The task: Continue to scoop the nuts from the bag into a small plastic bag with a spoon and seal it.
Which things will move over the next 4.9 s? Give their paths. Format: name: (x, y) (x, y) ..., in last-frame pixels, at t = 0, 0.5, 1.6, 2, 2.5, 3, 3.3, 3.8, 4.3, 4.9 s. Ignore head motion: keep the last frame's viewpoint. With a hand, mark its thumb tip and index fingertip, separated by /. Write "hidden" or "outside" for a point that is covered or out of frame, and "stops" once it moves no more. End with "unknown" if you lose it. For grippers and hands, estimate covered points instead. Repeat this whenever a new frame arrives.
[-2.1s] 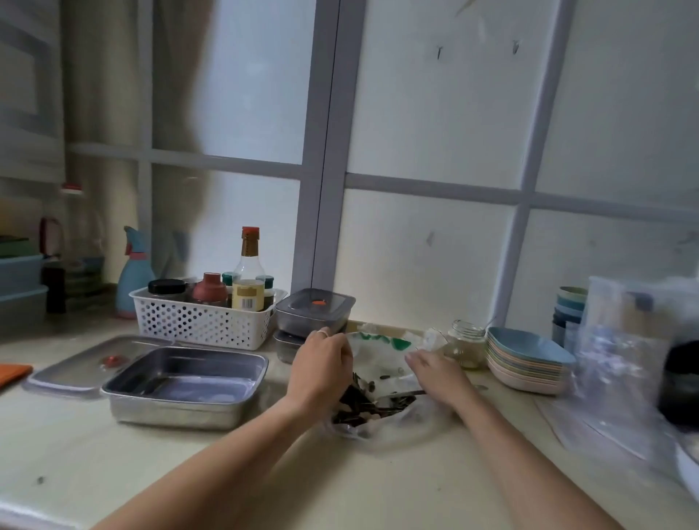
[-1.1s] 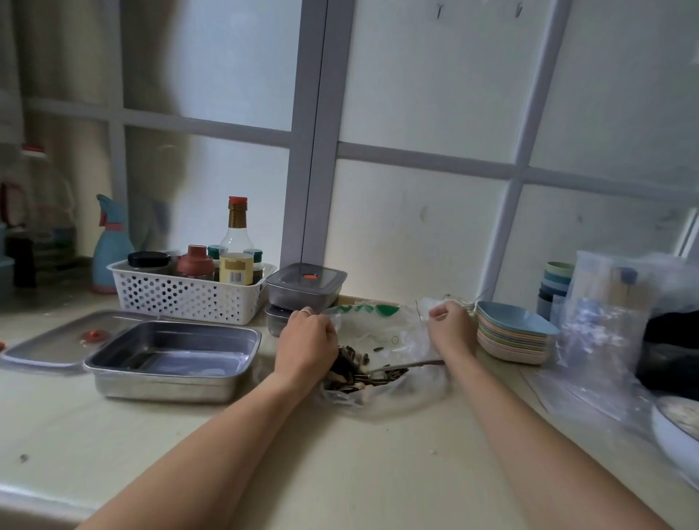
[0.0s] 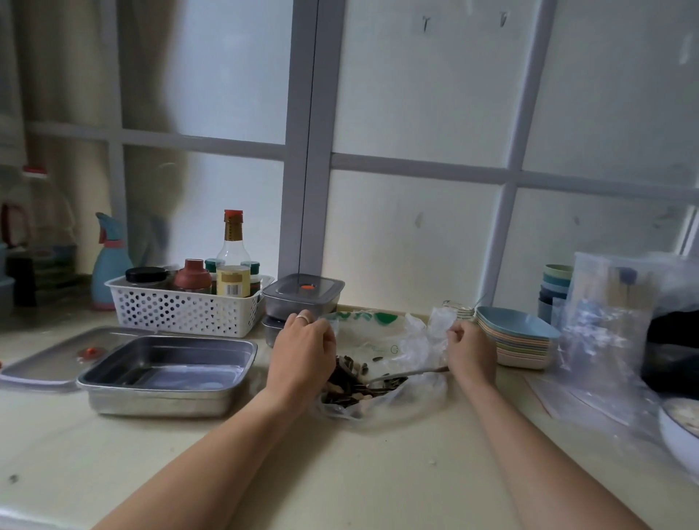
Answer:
small clear zip bag: (441, 325) (398, 304) (344, 343) (349, 348) (348, 338) (348, 332) (351, 338) (347, 329) (346, 342) (332, 334)
large plastic bag of nuts: (380, 372) (362, 382) stops
left hand: (321, 336)/(330, 343) (344, 337)/(346, 344) (345, 318)/(346, 338) (346, 329)/(339, 343) (366, 355)/(355, 322) (359, 345)/(349, 312) (362, 348)/(351, 315) (320, 350)/(326, 313) (365, 351)/(347, 320) (347, 332)/(330, 340)
right hand: (456, 335)/(448, 339) (403, 317)/(413, 311) (348, 339)/(342, 329) (353, 345)/(354, 337) (362, 335)/(360, 335) (361, 318)/(363, 323) (354, 315)/(348, 337) (366, 323)/(367, 335) (355, 316)/(347, 330) (402, 322)/(398, 333)

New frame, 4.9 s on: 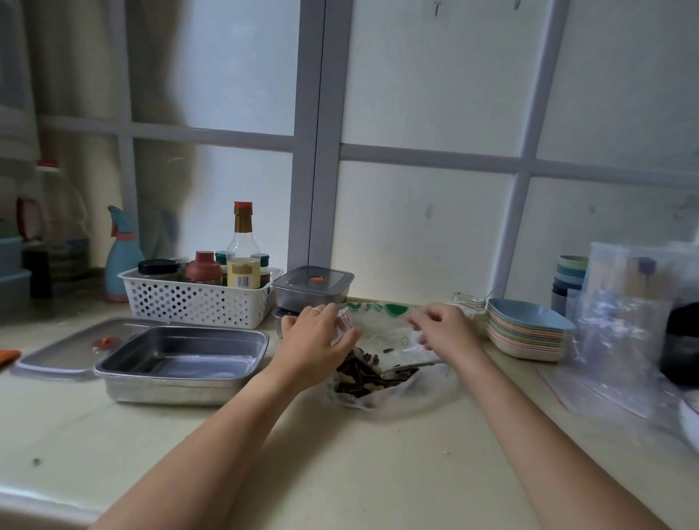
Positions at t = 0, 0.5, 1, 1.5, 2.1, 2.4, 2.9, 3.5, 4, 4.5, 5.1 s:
small clear zip bag: (343, 325) (336, 325) (333, 324) (330, 330) (322, 305) (347, 308) (352, 342) (356, 343) (364, 352) (366, 357) (364, 352)
long metal spoon: (421, 365) (425, 359) (414, 313) (416, 299) (415, 327) (417, 320) (441, 316) (438, 317) (439, 310) (437, 305) (441, 303)
left hand: (358, 323)/(341, 331) (343, 332)/(335, 333) (334, 333)/(324, 328) (335, 345)/(321, 335) (340, 308)/(330, 310) (371, 321)/(352, 305) (378, 358)/(347, 333) (373, 361)/(361, 322) (386, 366)/(357, 351) (388, 367)/(363, 358) (381, 355)/(350, 355)
right hand: (413, 313)/(409, 324) (458, 346)/(470, 346) (408, 315)/(401, 322) (410, 296)/(402, 316) (412, 322)/(403, 333) (414, 319)/(406, 328) (448, 315)/(435, 319) (443, 313)/(430, 317) (443, 305)/(432, 312) (441, 298)/(428, 313) (446, 292)/(433, 308)

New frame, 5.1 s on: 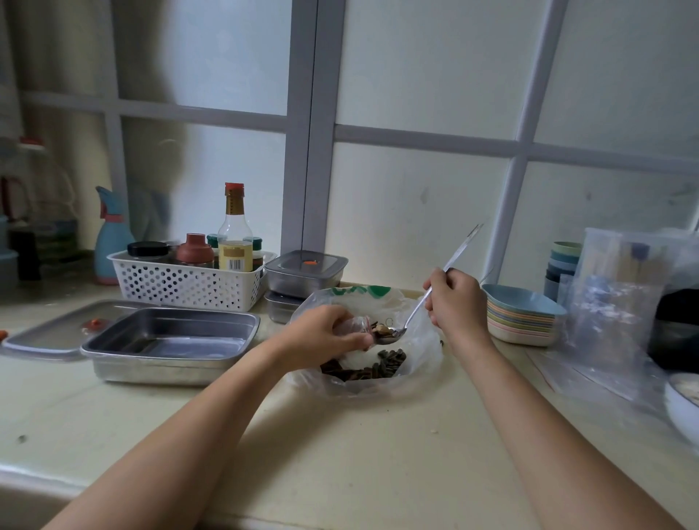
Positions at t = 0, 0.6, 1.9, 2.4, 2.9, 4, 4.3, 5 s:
small clear zip bag: (355, 334) (360, 336) (358, 324) (359, 317) (356, 325) (335, 312) (341, 317) (355, 329)
long metal spoon: (433, 286) (436, 277) (370, 230) (367, 212) (362, 208) (414, 234) (417, 269) (420, 280)
large plastic bag of nuts: (371, 356) (371, 356) (371, 356) (371, 356) (371, 356) (371, 356) (371, 356) (387, 346)
left hand: (372, 337)/(341, 338) (377, 334)/(353, 337) (383, 322)/(357, 320) (381, 312)/(357, 302) (379, 307)/(354, 293) (329, 269)/(330, 284) (390, 349)/(362, 341) (371, 310)/(366, 312)
right hand: (438, 275)/(425, 292) (437, 267)/(424, 284) (364, 226)/(378, 244) (364, 213)/(378, 226) (357, 210)/(370, 224) (412, 225)/(408, 245) (415, 263)/(412, 279) (413, 278)/(405, 300)

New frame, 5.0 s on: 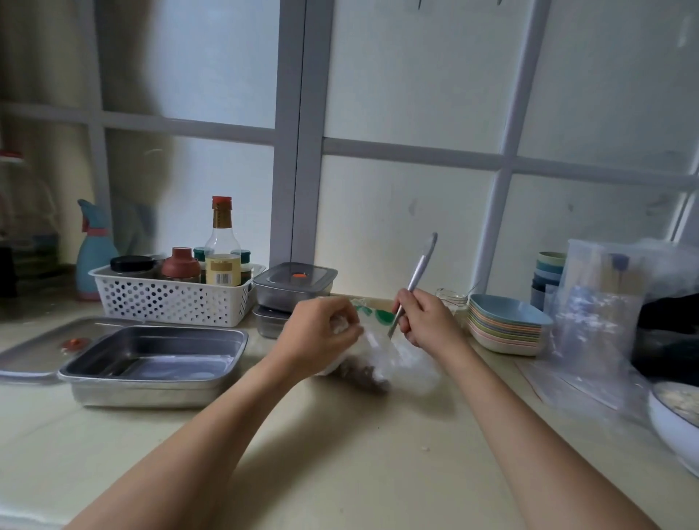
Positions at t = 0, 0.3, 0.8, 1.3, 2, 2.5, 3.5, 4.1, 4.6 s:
small clear zip bag: (345, 344) (325, 382) (314, 378) (334, 371) (338, 377) (343, 373) (342, 367) (341, 361) (339, 362)
long metal spoon: (410, 293) (406, 316) (407, 315) (426, 304) (423, 289) (407, 268) (384, 245) (380, 297) (375, 300)
large plastic bag of nuts: (377, 361) (368, 378) (361, 385) stops
left hand: (360, 325)/(355, 328) (371, 371)/(361, 362) (364, 356)/(354, 350) (360, 355)/(348, 317) (373, 365)/(357, 324) (379, 359)/(358, 323) (371, 348)/(351, 317) (368, 336)/(344, 338) (364, 326)/(339, 337)
right hand: (402, 291)/(394, 314) (406, 303)/(397, 322) (411, 301)/(400, 320) (436, 287)/(421, 306) (424, 276)/(413, 297) (402, 255)/(400, 277) (378, 239)/(381, 253) (363, 318)/(354, 322) (354, 319)/(354, 332)

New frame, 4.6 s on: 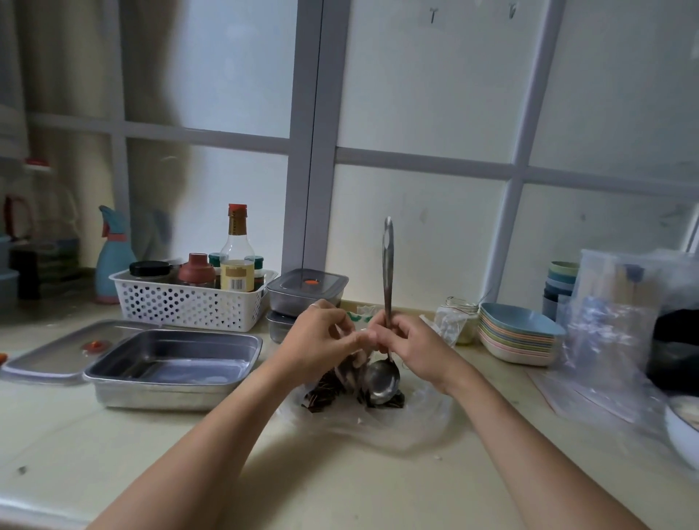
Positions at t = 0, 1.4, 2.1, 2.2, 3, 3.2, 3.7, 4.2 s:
small clear zip bag: (352, 369) (331, 354) (340, 326) (335, 330) (348, 376) (350, 376) stops
long metal spoon: (388, 308) (425, 308) (415, 318) (417, 322) (456, 302) (462, 292) (425, 276) (383, 260)
large plastic bag of nuts: (371, 399) (370, 388) (370, 382) (368, 382) (369, 392) stops
left hand: (378, 334)/(352, 344) (330, 336)/(328, 345) (346, 312)/(342, 325) (336, 318)/(330, 331) (372, 347)/(360, 338) (375, 350)/(358, 350) (386, 347)/(363, 352) (381, 339)/(364, 344)
right hand: (367, 326)/(366, 339) (421, 296)/(422, 319) (403, 313)/(401, 337) (405, 315)/(402, 338) (450, 286)/(437, 314) (455, 278)/(441, 305) (411, 272)/(409, 297) (371, 263)/(380, 274)

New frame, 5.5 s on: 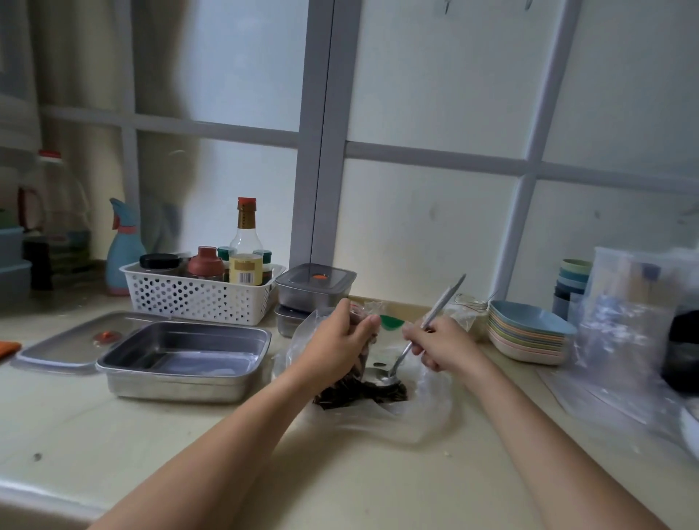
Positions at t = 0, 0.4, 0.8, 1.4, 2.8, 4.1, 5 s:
small clear zip bag: (358, 348) (363, 347) (358, 355) (359, 353) (361, 363) (352, 359) (352, 357)
long metal spoon: (419, 331) (416, 341) (398, 368) stops
left hand: (379, 316)/(369, 324) (387, 335)/(370, 328) (380, 334)/(371, 335) (382, 341)/(365, 321) (388, 346)/(378, 341) (368, 322)/(371, 332) (370, 319)/(373, 332)
right hand: (405, 325)/(412, 341) (416, 331)/(424, 345) (397, 314)/(393, 316) (380, 325)/(382, 327) (378, 323)/(380, 338) (382, 321)/(383, 333) (380, 323)/(384, 331)

